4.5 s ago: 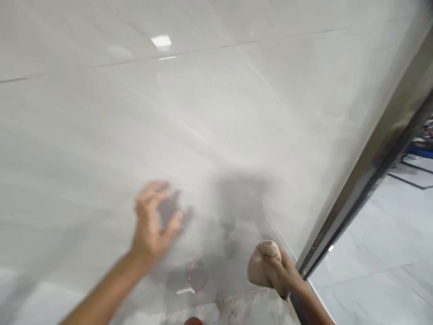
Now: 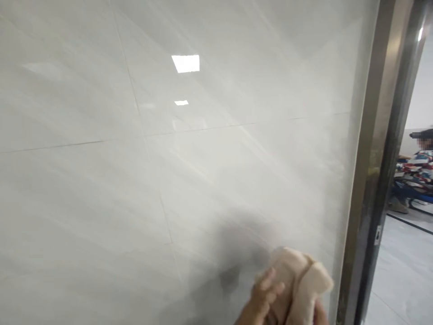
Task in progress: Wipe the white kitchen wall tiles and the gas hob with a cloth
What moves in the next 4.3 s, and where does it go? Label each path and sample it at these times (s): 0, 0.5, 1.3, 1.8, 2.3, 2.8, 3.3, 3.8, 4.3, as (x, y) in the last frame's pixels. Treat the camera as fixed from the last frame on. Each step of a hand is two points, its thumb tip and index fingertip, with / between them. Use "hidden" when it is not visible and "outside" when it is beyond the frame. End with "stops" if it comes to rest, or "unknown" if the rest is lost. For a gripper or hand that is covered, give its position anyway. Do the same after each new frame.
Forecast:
beige cloth with purple stripe: (298, 284) (298, 206) (328, 82) (331, 254) (333, 207) (228, 233) (335, 186) (246, 91) (202, 224)
left hand: (270, 312)/(268, 280) (173, 213)/(165, 199) (173, 214)/(165, 199) unknown

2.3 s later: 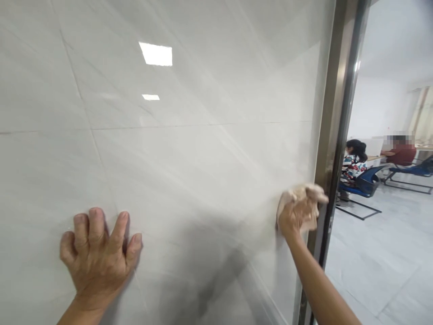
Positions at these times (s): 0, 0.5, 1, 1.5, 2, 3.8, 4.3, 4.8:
beige cloth with purple stripe: (301, 206) (206, 246) (302, 187) (226, 90) (176, 241) (190, 180) (3, 74) outside
left hand: (143, 231)/(127, 214) (139, 232)/(127, 213) (140, 233)/(127, 215) (138, 235)/(125, 218) (125, 257)/(102, 240) (215, 199)/(207, 165) (49, 88)/(0, 53) unknown
right hand: (291, 198)/(305, 188) (198, 273)/(193, 256) (291, 183)/(306, 168) (198, 95)/(211, 67) (153, 270)/(143, 256) (215, 164)/(218, 138) unknown

